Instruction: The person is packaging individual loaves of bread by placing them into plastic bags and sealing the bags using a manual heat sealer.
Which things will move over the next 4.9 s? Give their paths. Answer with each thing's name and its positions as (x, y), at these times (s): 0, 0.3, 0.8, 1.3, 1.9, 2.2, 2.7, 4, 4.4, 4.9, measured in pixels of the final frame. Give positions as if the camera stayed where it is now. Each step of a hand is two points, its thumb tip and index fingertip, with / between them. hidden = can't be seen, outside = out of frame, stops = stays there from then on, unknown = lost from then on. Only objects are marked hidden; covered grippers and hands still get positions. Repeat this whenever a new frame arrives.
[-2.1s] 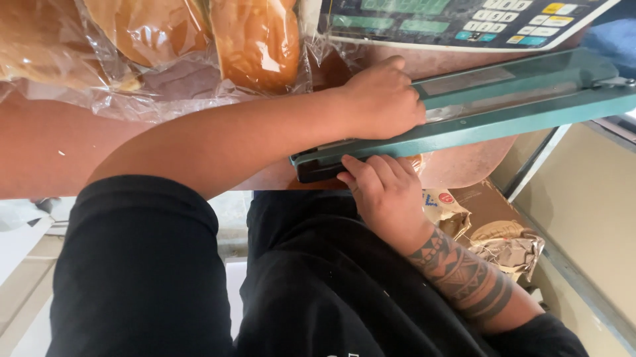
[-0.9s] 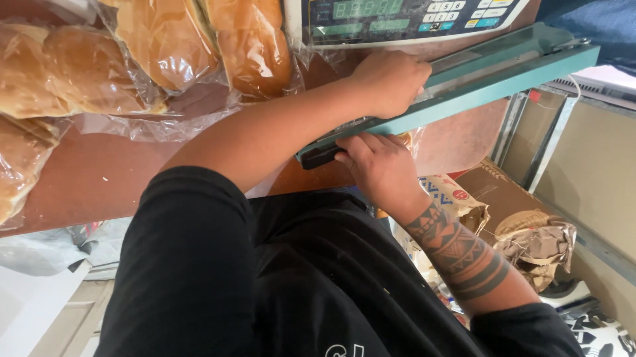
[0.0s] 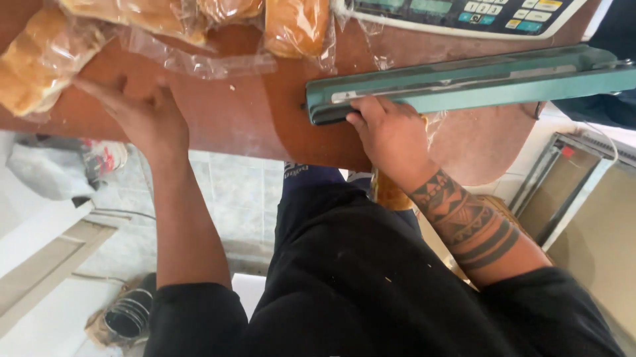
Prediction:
teal heat sealer: (467, 87) (468, 80) (464, 76) (474, 86) (446, 93) stops
bagged bread loaf: (394, 183) (394, 183) (389, 190) (284, 190) outside outside outside stops
left hand: (156, 86)/(76, 80) (353, 168)/(313, 137) (406, 185)/(389, 144) (275, 206)/(286, 170) outside outside outside outside unknown
right hand: (352, 116)/(360, 110) (352, 116)/(361, 106) (355, 117)/(363, 106) (383, 143)/(392, 115) (223, 197)/(223, 178) (192, 185)/(198, 172) (99, 164)/(100, 146) (202, 161)/(208, 152) (134, 134)/(131, 31) (11, 132)/(18, 124)

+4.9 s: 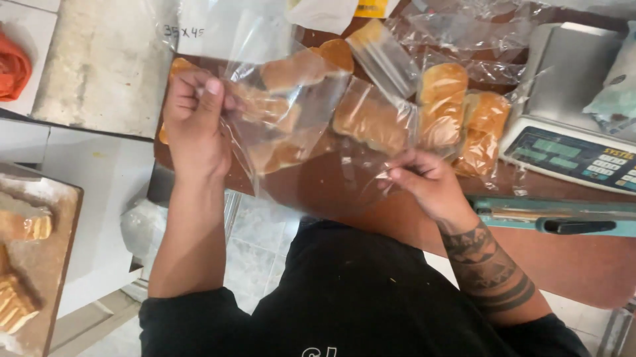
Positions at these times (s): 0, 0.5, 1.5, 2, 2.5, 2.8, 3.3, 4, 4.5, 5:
clear plastic bag: (313, 139) (327, 163) (367, 182) (372, 191) (401, 196) (399, 200) (415, 194) (415, 168) (411, 180) (411, 180)
left hand: (218, 80)/(216, 85) (255, 144)/(251, 139) (336, 175)/(335, 165) (355, 213)/(363, 207) (340, 220)/(350, 211) (341, 220)/(330, 222) (365, 240)/(359, 237) (365, 204)/(359, 203) (348, 224)/(347, 200) (173, 103)/(155, 92)
right hand: (394, 170)/(394, 168) (401, 158)/(397, 166) (397, 195)/(419, 187) (362, 174)/(373, 177) (403, 147)/(426, 139) (383, 168)/(434, 161) (406, 178)/(415, 183) (377, 198)/(378, 196) (361, 243)/(364, 242) (261, 195)/(262, 201)

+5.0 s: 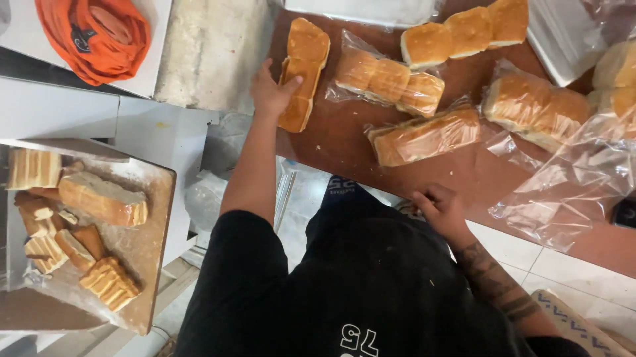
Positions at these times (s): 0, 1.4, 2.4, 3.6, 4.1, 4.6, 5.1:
clear plastic bag: (571, 178) (571, 178) (570, 189) (533, 201) (536, 193) (535, 190) (527, 194)
three-bun bread loaf: (301, 74) (530, 252) (501, 250) (525, 220) (541, 199) (532, 193) (534, 201)
left hand: (299, 79)/(272, 63) (505, 224)/(518, 193) (541, 229)/(539, 223) (521, 257)/(526, 252) (506, 246)/(517, 241) (550, 273)/(546, 273) (519, 227)/(490, 210)
right hand: (416, 194)/(414, 200) (509, 283)/(540, 244) (524, 268)/(504, 241) (533, 259)/(536, 240) (525, 249)/(547, 247) (514, 246)/(523, 248) (541, 244)/(526, 236)

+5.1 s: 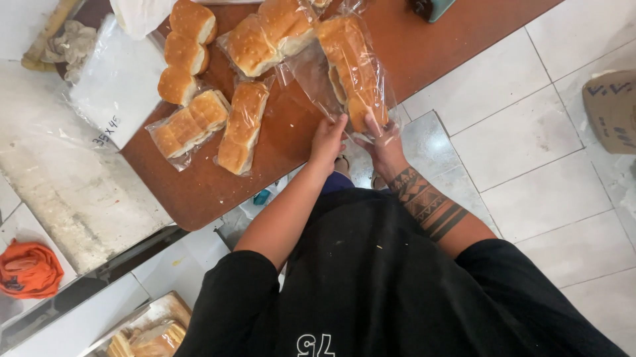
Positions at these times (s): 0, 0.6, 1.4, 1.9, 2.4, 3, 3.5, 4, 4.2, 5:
clear plastic bag: (343, 77) (332, 78) (334, 75) (335, 70) (395, 105) (441, 75) outside outside outside outside
three-bun bread loaf: (354, 75) (343, 73) (346, 66) (342, 65) (408, 103) (457, 85) outside outside outside outside
left hand: (344, 112)/(333, 118) (332, 125)/(335, 136) (316, 96)/(315, 106) (334, 59)/(325, 76) (380, 88)/(367, 102) (418, 26)/(415, 43) outside outside outside outside
right hand: (366, 107)/(376, 106) (360, 97)/(370, 95) (416, 88)/(418, 78) (374, 69)/(370, 81) (450, 74)/(403, 66) (486, 60)/(474, 51) outside outside outside outside

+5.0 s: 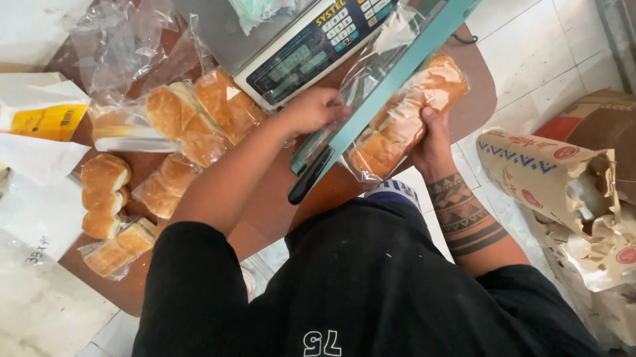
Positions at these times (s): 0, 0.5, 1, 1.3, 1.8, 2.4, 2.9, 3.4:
teal heat sealer: (393, 81) (393, 81) (393, 81) (393, 81) (402, 78) (404, 79) (406, 81) (409, 76)
clear plastic bag: (397, 107) (394, 108) (393, 107) (387, 107) (390, 95) (390, 97) (390, 99) (397, 103)
left hand: (349, 107)/(340, 111) (322, 121)/(310, 126) (370, 59)/(352, 77) (365, 49)/(348, 69) (361, 49)/(344, 68) (359, 52)/(343, 72) (361, 56)/(345, 72) (393, 31)/(377, 37)
right hand: (424, 107)/(433, 90) (420, 106)/(430, 88) (421, 108)/(423, 88) (431, 105)/(440, 90) (279, 181)/(296, 160) (289, 151)/(306, 154) stops

